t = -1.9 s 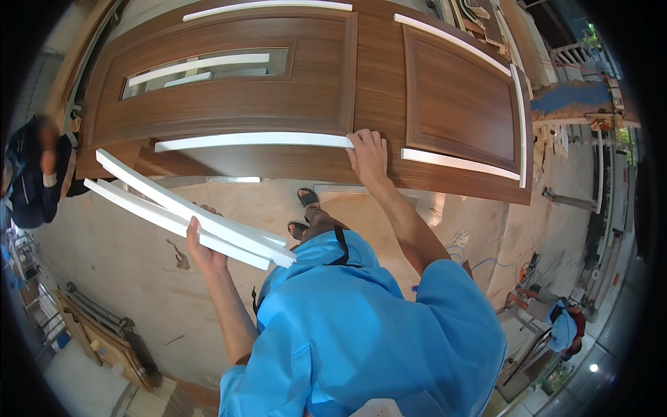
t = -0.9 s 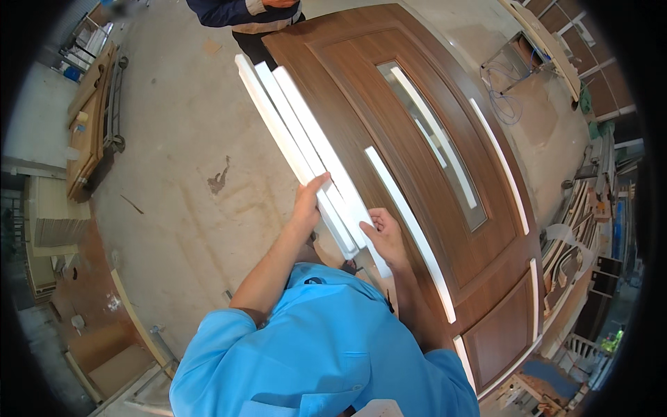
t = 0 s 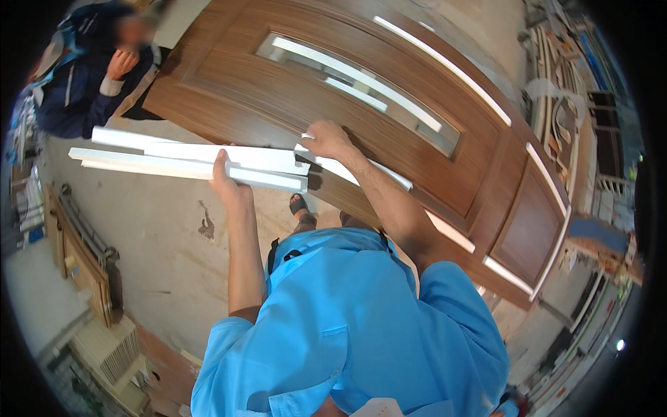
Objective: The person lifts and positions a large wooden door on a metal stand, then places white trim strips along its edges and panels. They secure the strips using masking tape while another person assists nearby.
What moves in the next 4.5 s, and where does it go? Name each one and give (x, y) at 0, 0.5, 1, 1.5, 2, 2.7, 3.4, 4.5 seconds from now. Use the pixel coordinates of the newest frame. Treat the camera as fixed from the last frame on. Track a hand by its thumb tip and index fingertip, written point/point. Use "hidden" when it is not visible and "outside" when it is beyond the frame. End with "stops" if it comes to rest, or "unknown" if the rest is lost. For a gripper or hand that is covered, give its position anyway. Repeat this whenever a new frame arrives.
bundle of white trim strips: (193, 162) (230, 142) (224, 136) (221, 146) (248, 138) (336, 106) (443, 109) (249, 151)
short white trim strip: (354, 169) (319, 164) (286, 142) (340, 68) (411, 98) (436, 116) (436, 116) hidden
left hand: (222, 153)/(219, 147) (247, 136)/(250, 136) (237, 126)/(242, 127) (241, 146)/(246, 141) (269, 154)/(273, 148) (351, 135)/(347, 130) (447, 154)/(440, 144) (279, 146)/(279, 146)
right hand: (302, 144)/(310, 145) (278, 162)/(280, 137) (265, 139)/(270, 130) (338, 82)/(347, 58) (397, 103)/(404, 91) (493, 172)/(504, 176) (492, 196)/(498, 196) (389, 112)/(389, 96)

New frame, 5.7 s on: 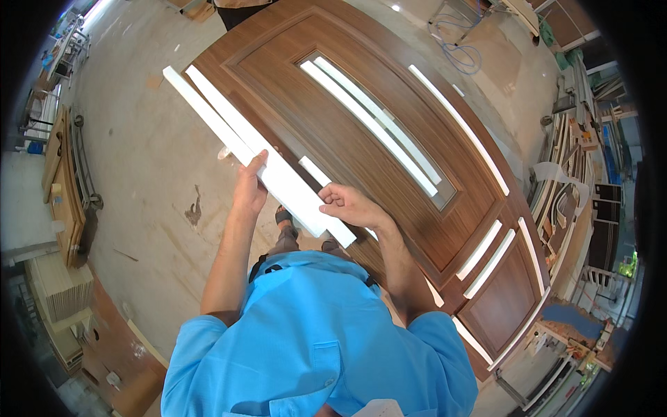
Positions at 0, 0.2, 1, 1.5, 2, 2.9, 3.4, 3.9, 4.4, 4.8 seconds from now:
bundle of white trim strips: (242, 151) (269, 151) hidden hidden hidden hidden hidden hidden hidden hidden
long white trim strip: hidden hidden (246, 116) (243, 112) (231, 105) (224, 90) (212, 80) (218, 83) (229, 81) (185, 58)
long white trim strip: (315, 172) (315, 172) (315, 172) (315, 172) (315, 172) (300, 168) (376, 228) (362, 210) (350, 199) (350, 199)
long white trim strip: (281, 172) (284, 154) (274, 118) (265, 119) (253, 97) (248, 101) (248, 101) (248, 101) (242, 92) (236, 83)
left hand: (264, 150)/(271, 149) (277, 151)/(282, 153) (257, 112)/(256, 117) (251, 100)/(250, 104) (243, 99)/(242, 102) (237, 90)/(233, 90) (228, 81)/(223, 84) (232, 87)/(229, 86) (243, 91)/(234, 92) (204, 61)/(200, 67)
right hand: (319, 206)/(316, 199) (303, 183)/(299, 183) (289, 130)/(294, 129) (306, 153)/(310, 141) (300, 142)/(302, 132) (304, 202)/(319, 180) (323, 190)/(329, 177) (322, 185)/(324, 172) (276, 137)/(280, 121) (236, 92)/(241, 87)

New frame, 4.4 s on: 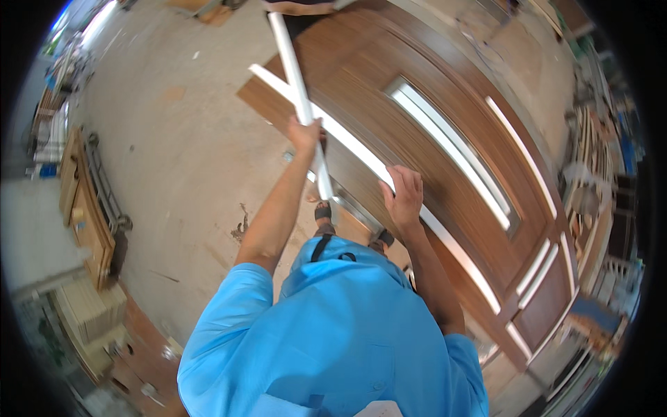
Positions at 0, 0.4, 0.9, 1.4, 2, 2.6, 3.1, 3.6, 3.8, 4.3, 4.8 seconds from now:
long white trim strip: (300, 104) (237, 74) (255, 67) (248, 69) (168, 54) (356, 102) (353, 135) (326, 174) (290, 140) (306, 60) (333, 53)
long white trim strip: (331, 125) (311, 108) (317, 119) (336, 144) (346, 150) (346, 142) stops
long white trim strip: (454, 156) (454, 156) (454, 156) (454, 156) (454, 156) (454, 156) (453, 152) (455, 136) (465, 137) (463, 136) (465, 153)
white trim strip offcut: hidden hidden hidden hidden (256, 92) (434, 143) (453, 164) hidden hidden hidden hidden
left hand: (319, 118)/(307, 118) (264, 79)/(257, 86) (275, 71)/(257, 79) (266, 72)/(260, 80) (227, 71)/(220, 78) (380, 126)/(374, 127) (372, 165)/(371, 163) (323, 174)/(334, 171) (289, 150)/(289, 150) (296, 76)/(293, 69) (321, 68)/(319, 59)
right hand: (382, 182)/(388, 167) (321, 124)/(327, 117) (302, 100)/(319, 94) (294, 102)/(321, 90) (306, 91)/(328, 88) (446, 166)/(455, 150) (475, 187)/(481, 178) (482, 187)/(487, 177) (483, 201)/(486, 193) (472, 200)/(481, 193) (449, 229)/(460, 227)

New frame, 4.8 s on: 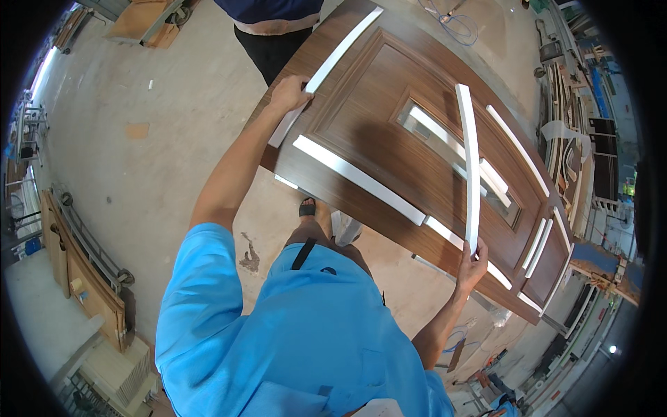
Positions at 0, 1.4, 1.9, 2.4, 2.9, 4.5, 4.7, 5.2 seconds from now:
long white trim strip: (323, 73) (341, 55) stops
long white trim strip: (472, 167) (410, 194) (243, 154) (143, 145) (198, 24) (441, 21) (438, 52) (412, 71)
left hand: (313, 94)/(307, 81) (359, 143)/(335, 114) (174, 195)/(177, 188) (130, 177)/(136, 172) (139, 154)/(144, 157) outside outside (493, 41)/(500, 49)
right hand: (467, 242)/(475, 237) (452, 257)/(461, 243) (313, 223)/(309, 207) (154, 162)/(161, 149) (182, 34)/(190, 32) outside (423, 16)/(424, 23) (401, 24)/(405, 30)

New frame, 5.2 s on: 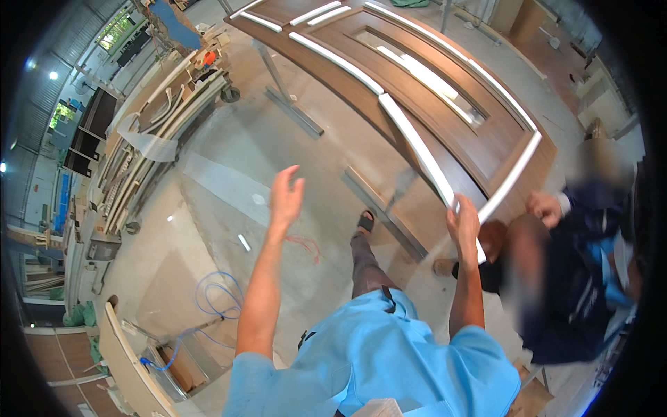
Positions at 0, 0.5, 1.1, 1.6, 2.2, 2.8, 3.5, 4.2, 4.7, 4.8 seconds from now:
long white trim strip: (432, 172) (419, 163) (418, 159) (422, 159) (425, 157) (422, 150) stops
long white trim strip: (339, 60) (339, 60) (328, 59) (324, 63) (323, 64) (322, 71) (322, 71) (320, 67) (325, 62) (325, 62)
left hand: (299, 183)/(294, 169) (351, 101)/(356, 82) (352, 102)/(368, 84) (346, 88)/(346, 70) (348, 83)/(346, 68) (306, 62)/(298, 57) (286, 34)/(274, 30) (290, 40)/(285, 32) (321, 63)/(327, 52) (329, 70)/(336, 55)
right hand: (452, 211)/(457, 196) (455, 194)/(456, 176) (449, 185)/(458, 173) (454, 186)/(465, 178) (455, 184)/(467, 175) (425, 134)/(436, 124) (352, 83)/(355, 73) (352, 78)/(359, 68) (396, 108)/(404, 104) (394, 118)/(403, 117)

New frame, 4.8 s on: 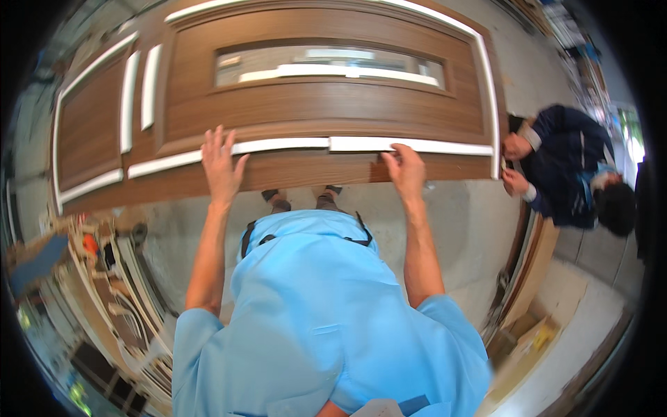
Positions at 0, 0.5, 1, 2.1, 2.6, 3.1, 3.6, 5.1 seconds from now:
left hand: (243, 155)/(232, 132) (266, 148)/(256, 121) (325, 155)/(331, 132) (322, 152)/(333, 132) (237, 161)/(221, 143) (227, 170)/(213, 158) (232, 272)/(232, 267) (331, 328)/(329, 325)
right hand: (386, 153)/(392, 145) (398, 158)/(403, 155) (481, 174)/(493, 173) (482, 162)/(491, 157) (459, 190)/(463, 184) (369, 163)/(368, 157) (321, 213)/(316, 209) (302, 312)/(300, 306)

